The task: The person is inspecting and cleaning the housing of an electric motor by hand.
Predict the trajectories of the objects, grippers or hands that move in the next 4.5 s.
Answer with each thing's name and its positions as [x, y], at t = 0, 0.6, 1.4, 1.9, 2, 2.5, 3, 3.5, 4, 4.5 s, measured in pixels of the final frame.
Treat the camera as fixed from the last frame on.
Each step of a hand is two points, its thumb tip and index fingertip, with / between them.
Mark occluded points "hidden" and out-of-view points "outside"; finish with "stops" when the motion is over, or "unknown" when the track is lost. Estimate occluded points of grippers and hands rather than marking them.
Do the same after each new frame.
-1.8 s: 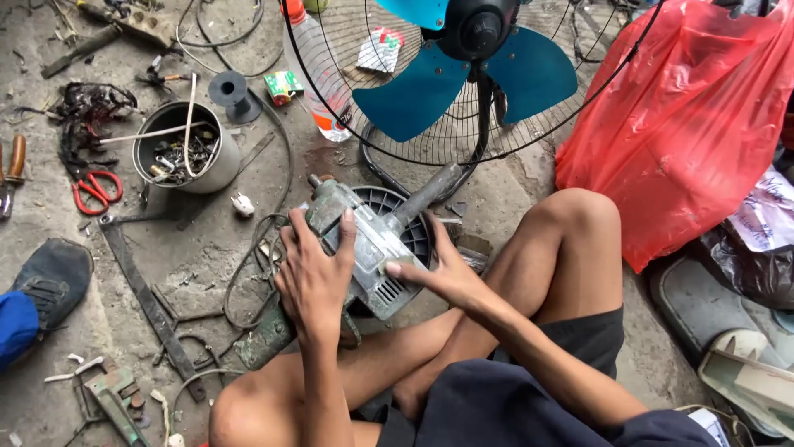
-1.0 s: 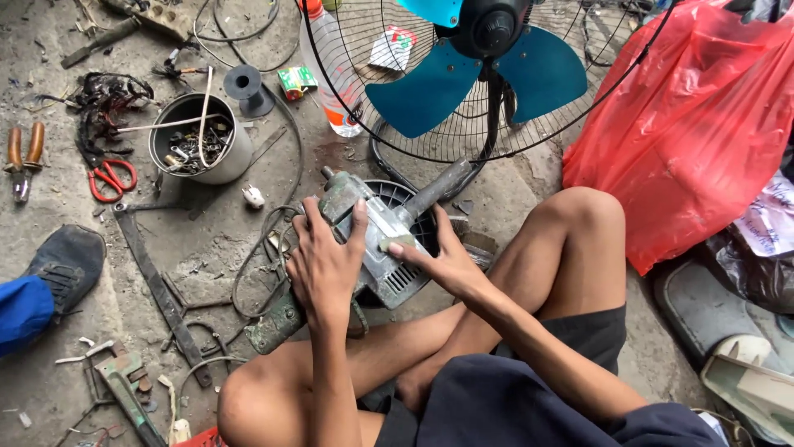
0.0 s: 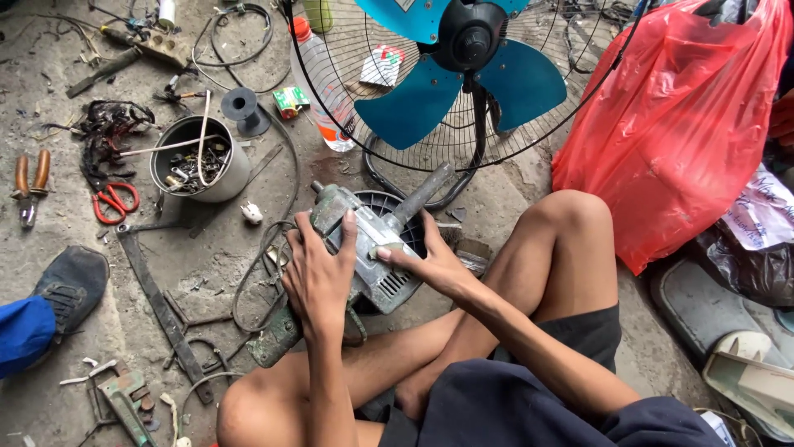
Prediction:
small piece of sandpaper: [380, 252] [383, 255] [394, 265] [396, 257] [388, 251] [392, 257] [402, 269] [404, 263] [388, 248] [390, 259]
left hand: [348, 210]/[306, 217] [407, 306]/[376, 280] [358, 212]/[313, 215] [364, 212]/[322, 215] [362, 213]/[321, 215] [358, 210]/[317, 215] [361, 210]/[319, 217] [363, 207]/[321, 213] [364, 207]/[323, 212] [364, 222]/[322, 220]
right hand: [386, 252]/[415, 209] [391, 258]/[418, 208] [392, 267]/[423, 217] [396, 255]/[424, 208] [397, 253]/[426, 212] [395, 257]/[423, 211] [401, 270]/[431, 217] [401, 263]/[429, 216] [386, 246]/[417, 200] [384, 260]/[419, 212]

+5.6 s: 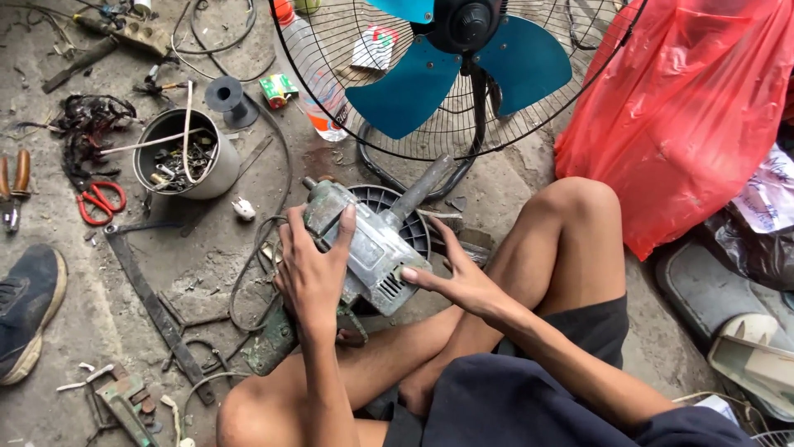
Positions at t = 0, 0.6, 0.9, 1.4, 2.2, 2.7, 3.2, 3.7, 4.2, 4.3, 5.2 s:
small piece of sandpaper: [406, 272] [386, 253] [402, 272] [395, 267] [382, 263] [392, 278] [397, 276] [389, 257] [403, 270] [389, 256] [403, 289]
left hand: [352, 204]/[308, 210] [348, 204]/[306, 212] [350, 204]/[308, 212] [347, 200]/[307, 211] [348, 206]/[306, 215] [347, 206]/[307, 216] [350, 208]/[312, 214] [349, 202]/[308, 205] [357, 243]/[320, 210] [379, 226]/[300, 190] [372, 216]/[313, 201]
right hand: [401, 274]/[426, 214] [390, 254]/[418, 203] [398, 269]/[425, 210] [396, 269]/[423, 211] [383, 261]/[417, 202] [391, 276]/[422, 211] [393, 277]/[428, 211] [385, 258]/[422, 197] [408, 275]/[438, 208] [390, 257]/[426, 194] [405, 288]/[436, 222]

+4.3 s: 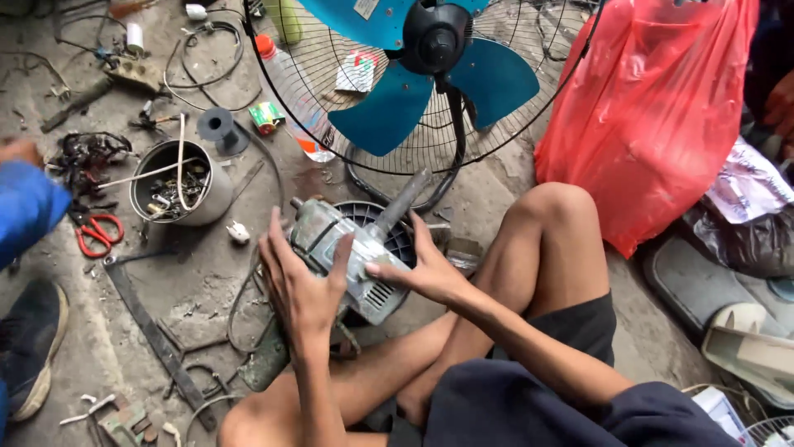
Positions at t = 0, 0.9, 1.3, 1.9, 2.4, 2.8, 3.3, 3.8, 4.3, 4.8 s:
small piece of sandpaper: [371, 268] [386, 299] [378, 290] [373, 290] [380, 287] [366, 279] [378, 288] [376, 284] [401, 302] [393, 285]
left hand: [357, 239]/[280, 209] [351, 230]/[294, 219] [348, 228]/[295, 217] [348, 224]/[293, 209] [350, 233]/[297, 208] [348, 233]/[290, 210] [340, 236]/[278, 209] [354, 237]/[281, 205] [357, 243]/[285, 212] [358, 245]/[287, 216]
right hand: [371, 269]/[405, 207] [387, 298]/[416, 233] [374, 288]/[409, 221] [375, 290]/[407, 228] [378, 292]/[415, 228] [364, 281]/[405, 217] [374, 289]/[408, 224] [374, 287]/[406, 219] [400, 304]/[416, 235] [391, 288]/[406, 227]

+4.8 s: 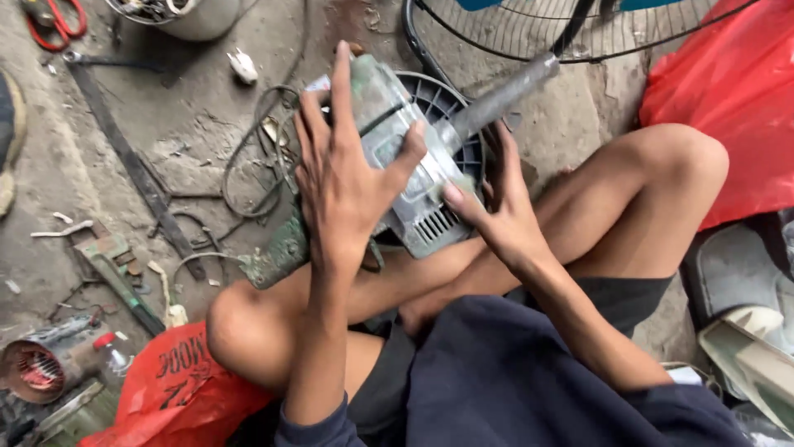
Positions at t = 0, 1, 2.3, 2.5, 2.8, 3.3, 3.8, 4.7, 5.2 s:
small piece of sandpaper: [449, 191] [451, 193] [417, 183] [435, 211] [438, 208] [438, 203] [431, 184] [440, 216] [446, 213]
left hand: [432, 128]/[343, 48] [426, 123]/[340, 44] [428, 109]/[349, 52] [434, 104]/[350, 53] [432, 108]/[351, 54] [435, 120]/[357, 57] [440, 112]/[356, 60] [434, 132]/[358, 71] [435, 118]/[345, 53]
right hand: [448, 196]/[489, 120] [452, 195]/[486, 122] [428, 193]/[488, 109] [439, 214]/[499, 132] [436, 212]/[500, 127] [429, 203]/[507, 112] [437, 186]/[499, 105] [430, 217]/[491, 128] [447, 213]/[501, 129]

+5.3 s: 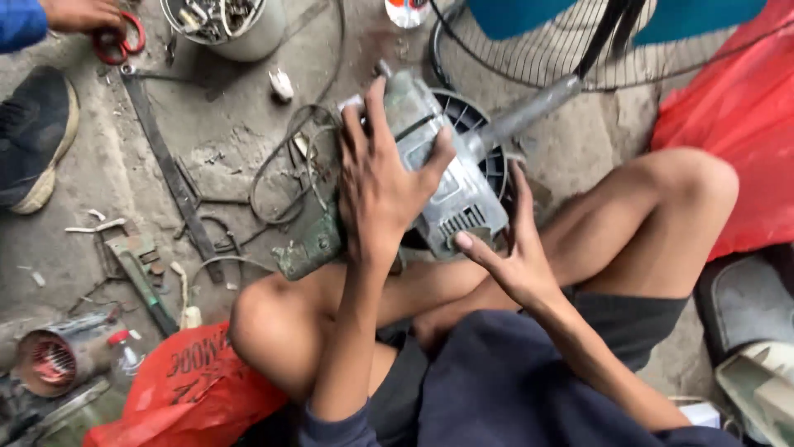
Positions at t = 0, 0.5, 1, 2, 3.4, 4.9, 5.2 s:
small piece of sandpaper: [464, 238] [451, 226] [453, 223] [443, 227] [448, 213] [454, 214] [452, 204]
right hand: [461, 241]/[509, 163] [451, 227]/[514, 149] [452, 227]/[526, 146] [442, 227]/[533, 145] [447, 212]/[511, 137] [447, 217]/[504, 138] [451, 208]/[512, 136]

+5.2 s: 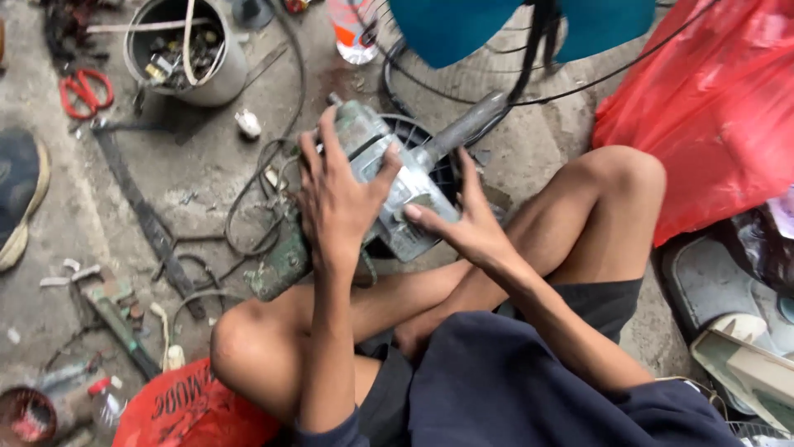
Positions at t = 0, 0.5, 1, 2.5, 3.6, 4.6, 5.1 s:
small piece of sandpaper: [411, 210] [420, 232] [414, 222] [423, 230] [426, 226] [434, 242] [418, 214]
right hand: [408, 213]/[457, 145] [422, 233]/[457, 159] [412, 222]/[453, 152] [427, 231]/[469, 159] [428, 224]/[473, 155] [434, 243]/[466, 171] [419, 215]/[461, 146]

